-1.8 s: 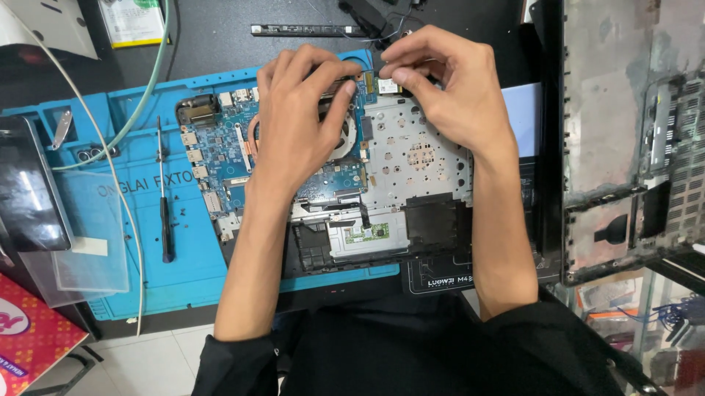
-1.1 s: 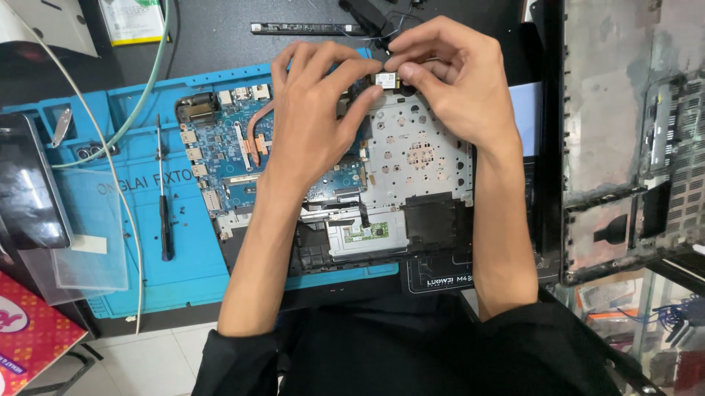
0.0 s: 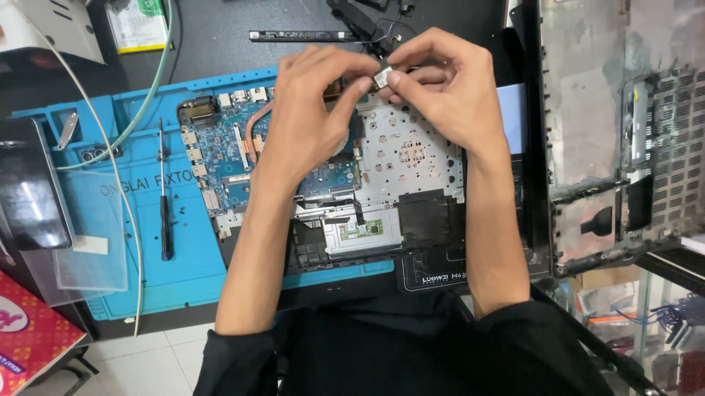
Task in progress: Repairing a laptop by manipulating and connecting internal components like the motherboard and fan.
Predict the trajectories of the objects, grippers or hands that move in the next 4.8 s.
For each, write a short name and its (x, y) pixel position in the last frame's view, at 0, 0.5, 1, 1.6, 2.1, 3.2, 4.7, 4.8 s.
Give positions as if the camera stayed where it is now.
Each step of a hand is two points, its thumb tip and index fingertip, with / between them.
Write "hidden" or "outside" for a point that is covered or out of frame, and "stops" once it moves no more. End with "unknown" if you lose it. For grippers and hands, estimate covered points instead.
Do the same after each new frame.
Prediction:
small wireless card with white label: (382, 78) (371, 83) stops
black-handled precision screwdriver: (164, 196) (164, 196) (164, 196) (164, 196) (164, 196) (164, 196) (99, 220) (92, 235)
left hand: (363, 78)/(367, 65) (325, 76)/(331, 67) (327, 77)/(333, 69) (329, 78)/(335, 70) (347, 89)/(350, 69) (373, 92)/(366, 75) (110, 221)/(108, 221) (100, 238)/(97, 238)
right hand: (392, 79)/(391, 60) (383, 79)/(386, 74) (384, 75)/(386, 71) (383, 75)/(384, 70) (377, 75)/(380, 65) (402, 83)/(398, 71) stops

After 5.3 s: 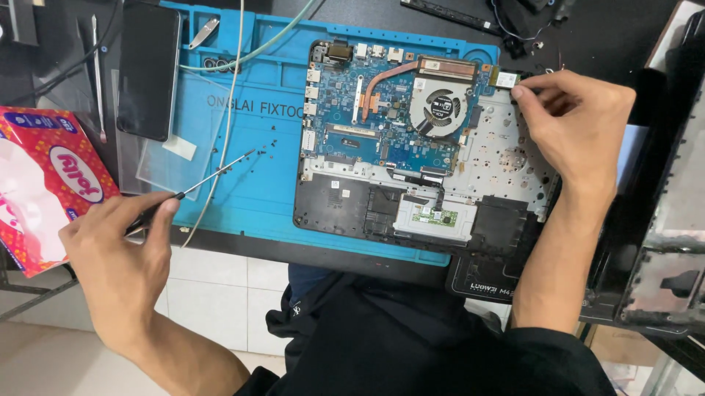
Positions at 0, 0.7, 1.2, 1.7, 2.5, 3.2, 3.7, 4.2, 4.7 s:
black-handled precision screwdriver: (181, 196) (197, 183) (299, 160) (364, 146) (389, 155) (377, 155) (385, 157) (385, 148) (394, 147)
tiny black screw: hidden (274, 138) (382, 150) (451, 147) (464, 142) (458, 135) (449, 142) (482, 119) (482, 124)
left hand: (173, 204)/(166, 202) (190, 190)/(181, 195) (288, 167)/(283, 158) (347, 152)/(346, 141) (372, 160)/(374, 150) (358, 155)/(360, 148) (370, 158)/(369, 154) (365, 153)/(368, 138) (373, 151)/(376, 136)
right hand: (526, 92)/(530, 85) (524, 92)/(528, 87) (519, 93)/(533, 94) (454, 158)/(456, 137) (453, 150)/(454, 137) (466, 140)/(466, 126) (453, 151)/(453, 138) (489, 128)/(491, 113) (490, 131)/(494, 111)

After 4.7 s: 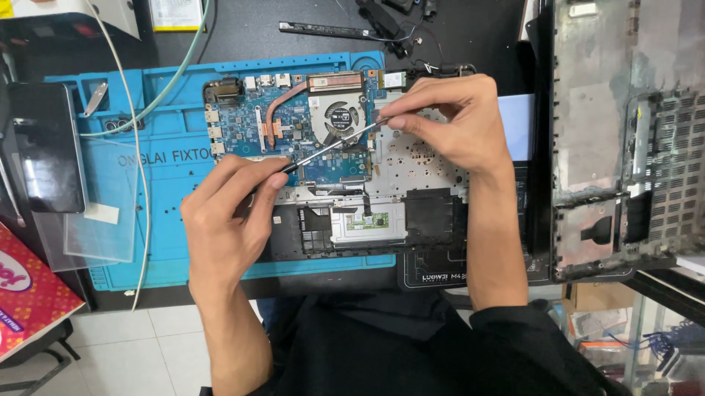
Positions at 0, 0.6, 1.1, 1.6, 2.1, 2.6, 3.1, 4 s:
black-handled precision screwdriver: (293, 166) (343, 87) (368, 62) (394, 47) (410, 47) hidden hidden hidden
tiny black screw: (379, 122) (428, 74) (431, 60) (425, 65) (429, 67) hidden hidden hidden
left hand: (281, 173)/(279, 158) (324, 94)/(314, 79) (325, 77)/(318, 72) (366, 59)/(350, 49) (383, 55)/(361, 52) (376, 51)/(386, 50) (387, 70)/(421, 72) (390, 80)/(417, 72)
right hand: (394, 126)/(389, 108) (430, 82)/(431, 67) (426, 82)/(438, 25) (405, 92)/(411, 68) (404, 92)/(411, 70) (404, 93)/(417, 62) (404, 92)/(426, 58) (402, 93)/(425, 60)

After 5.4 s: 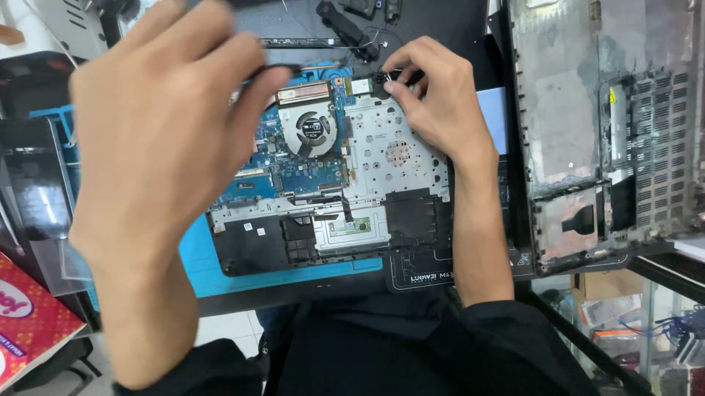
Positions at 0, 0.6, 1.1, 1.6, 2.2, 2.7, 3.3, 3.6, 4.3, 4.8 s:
black-handled precision screwdriver: (297, 69) (153, 202) (159, 196) stops
thin antenna wires: (389, 79) (383, 81) (381, 81) (379, 81) (377, 83) stops
left hand: (268, 78)/(237, 86) (147, 232)/(147, 232) (144, 234)/(141, 224) (254, 154)/(251, 144) (287, 143)/(284, 136) (347, 119)/(357, 88) (344, 113)/(360, 79) (348, 108)/(360, 81) (349, 103)/(356, 93) (341, 100)/(352, 84)
right hand: (390, 87)/(391, 68) (390, 80)/(382, 68) (387, 82)/(378, 72) (378, 88)/(379, 78) stops

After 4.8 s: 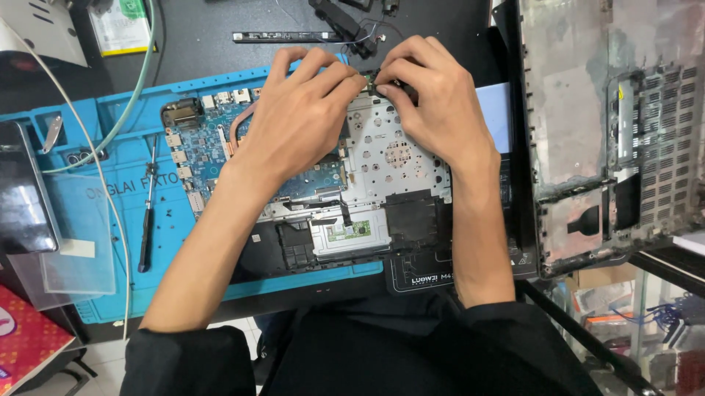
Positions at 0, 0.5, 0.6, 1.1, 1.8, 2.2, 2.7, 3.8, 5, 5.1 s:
left hand: (341, 100)/(353, 84) (346, 104)/(359, 88) (344, 104)/(361, 87) (349, 98)/(356, 91) (353, 66)/(351, 58) (358, 74)/(353, 62) (361, 82)/(350, 67) stops

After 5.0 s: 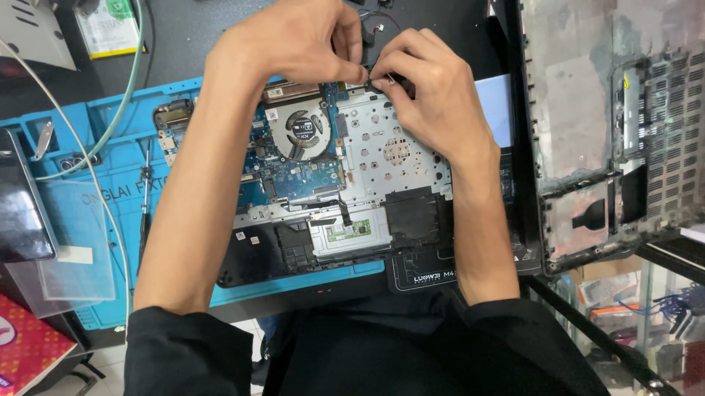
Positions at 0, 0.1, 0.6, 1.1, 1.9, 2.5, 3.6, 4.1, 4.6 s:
left hand: (357, 82)/(345, 63) (356, 82)/(344, 64) (355, 82)/(346, 60) (357, 82)/(345, 63) (361, 80)/(347, 56) (365, 79)/(351, 40) (308, 64)/(308, 62) (324, 72)/(319, 66) (344, 97)/(353, 82)

